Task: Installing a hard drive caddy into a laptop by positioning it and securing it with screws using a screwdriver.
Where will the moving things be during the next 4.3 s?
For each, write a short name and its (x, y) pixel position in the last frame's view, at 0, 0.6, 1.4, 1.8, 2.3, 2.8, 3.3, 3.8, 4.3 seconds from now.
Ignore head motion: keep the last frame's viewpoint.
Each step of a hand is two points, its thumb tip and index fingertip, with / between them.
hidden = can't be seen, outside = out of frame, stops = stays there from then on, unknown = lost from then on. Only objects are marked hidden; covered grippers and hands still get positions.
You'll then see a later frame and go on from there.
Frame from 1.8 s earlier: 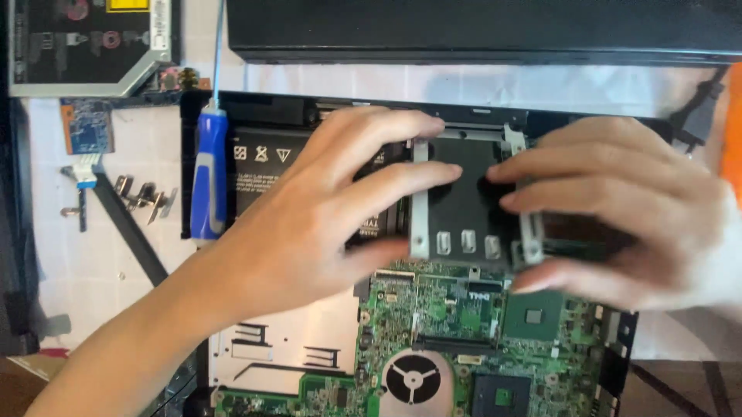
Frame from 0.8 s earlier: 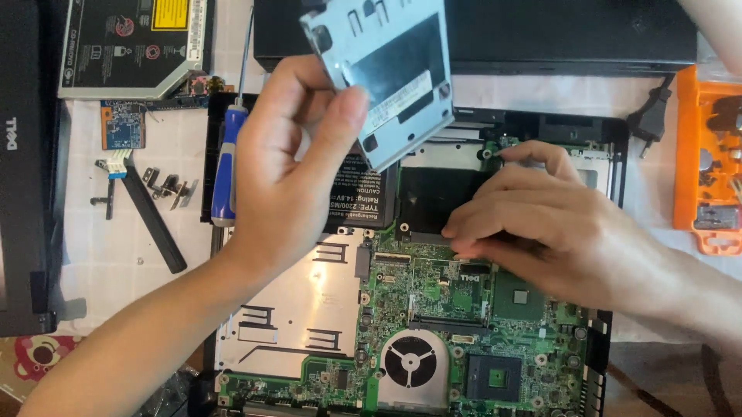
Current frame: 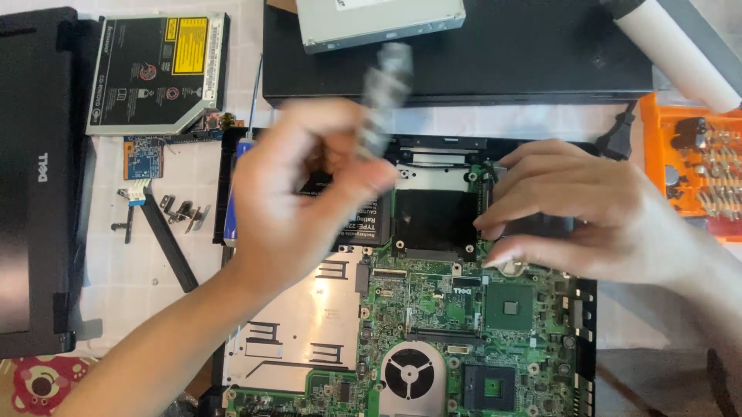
metal hard drive caddy: (384, 104) (450, 176) (440, 191) (446, 191) (449, 190) (448, 201) (436, 185) (431, 178) (429, 183)
left hand: (390, 172)/(371, 134) (394, 195)/(423, 206) (406, 203)/(413, 221) (421, 204)/(412, 225) (413, 197)/(408, 221) (463, 287)/(453, 179) (374, 217)/(383, 219) (387, 217)/(385, 165) (419, 263)/(422, 178)
right hand: (492, 271)/(484, 235) (541, 293)/(522, 260) (530, 298)/(518, 259) (530, 304)/(522, 264) (530, 305)/(523, 261) (505, 304)/(494, 259) (544, 286)/(515, 242) (520, 289)/(502, 254) (526, 291)/(506, 256)

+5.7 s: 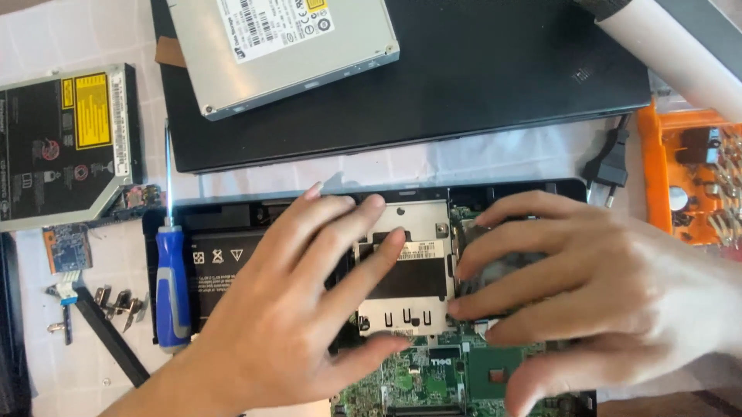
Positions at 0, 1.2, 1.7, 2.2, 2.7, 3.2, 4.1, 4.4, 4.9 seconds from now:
metal hard drive caddy: (405, 268) (408, 270) (412, 271) (401, 267) (403, 283) (396, 270) stops
left hand: (418, 351)/(403, 241) (414, 353)/(430, 259) (412, 378)/(423, 255) (271, 272)/(299, 237) (395, 367)/(403, 276) (388, 348)/(396, 267) (360, 332)/(378, 267) (359, 332)/(377, 266) (368, 343)/(387, 266)
right hand: (508, 406)/(497, 354) (475, 359)/(480, 278) (464, 359)/(462, 281) (455, 349)/(441, 284) (429, 350)/(405, 291) outside outside outside outside

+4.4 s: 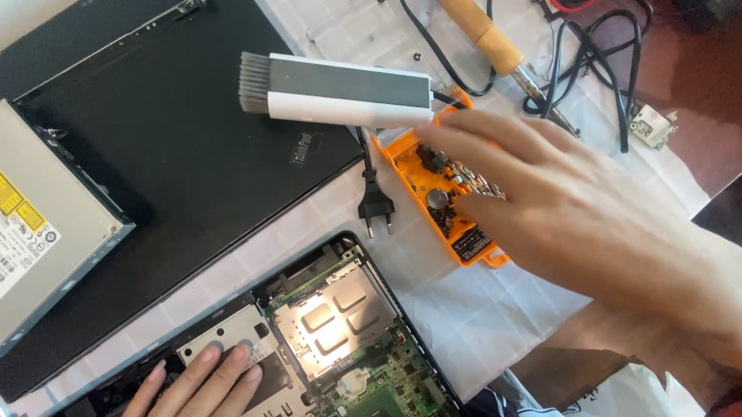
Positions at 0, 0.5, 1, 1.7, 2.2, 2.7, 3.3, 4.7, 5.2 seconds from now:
left hand: outside/(255, 363) outside/(255, 363) outside/(260, 362) outside/(252, 367) outside/(252, 367) outside/(254, 365) outside/(238, 380) outside outside
right hand: (492, 209)/(506, 214) (481, 214)/(472, 218) (467, 204)/(462, 210) (448, 219)/(438, 203) (449, 210)/(439, 217) (452, 221)/(445, 204) (431, 233)/(417, 230) outside (229, 401)/(202, 382)

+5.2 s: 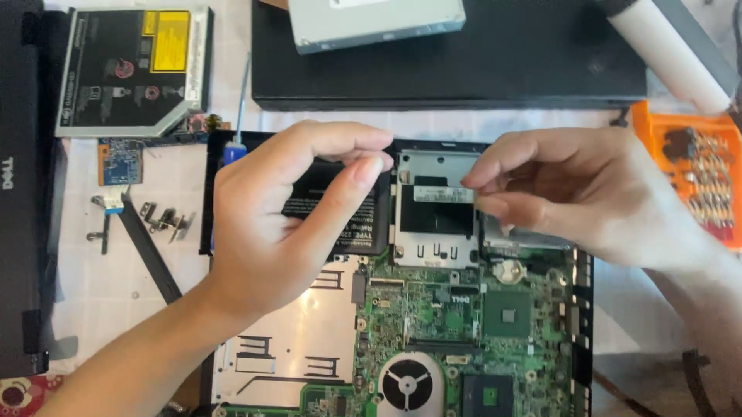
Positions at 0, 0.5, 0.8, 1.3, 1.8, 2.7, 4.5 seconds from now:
blue and grey screwdriver: (234, 153) (234, 153) (234, 153) (213, 190) (293, 200) (344, 151) (226, 169)
tiny screw: (477, 192) hidden hidden hidden (497, 200) (499, 190) hidden
left hand: (371, 160)/(385, 142) (136, 113)/(154, 84) (152, 255)/(150, 215) (186, 311)/(230, 228) (297, 218)/(279, 148) (315, 131)/(326, 107) (196, 114)/(239, 118)
right hand: (492, 206)/(469, 182) (503, 182)/(481, 194) (514, 187)/(507, 178) (507, 188)/(515, 182) (494, 206)/(499, 187) (483, 199)/(502, 168) (734, 179)/(715, 166)

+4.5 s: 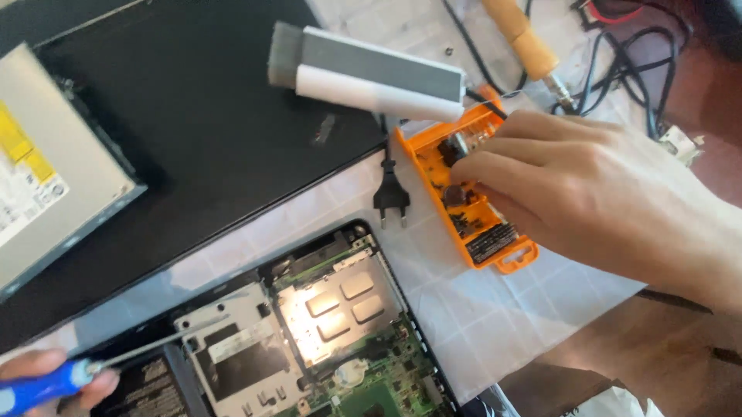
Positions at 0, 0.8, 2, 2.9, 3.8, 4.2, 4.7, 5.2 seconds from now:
blue and grey screwdriver: (58, 380) (4, 411) outside outside (176, 396) (187, 314) (283, 195) (385, 206)
tiny screw: hidden (391, 234) (221, 330) hidden hidden hidden hidden (220, 341)
left hand: outside/(36, 330) outside outside outside (177, 365)/(162, 375) (179, 313)/(133, 321) (178, 320)/(160, 336) (219, 334)/(179, 361)
right hand: (496, 177)/(473, 174) (418, 240)/(397, 227) (244, 325)/(218, 293) (234, 334)/(209, 315) (257, 312)/(230, 261) (249, 346)/(208, 281) (333, 162)/(311, 121) (401, 178)/(373, 152)

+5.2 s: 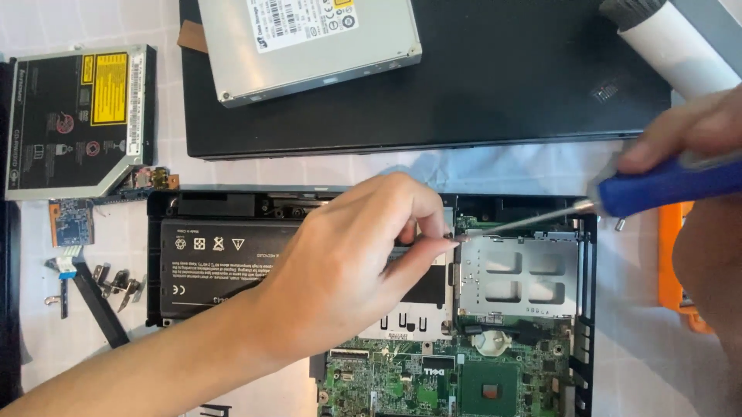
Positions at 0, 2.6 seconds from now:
blue and grey screwdriver: (638, 192) (597, 238)
left hand: (440, 234)/(422, 239) (442, 238)/(432, 227)
right hand: outside/(669, 129) outside

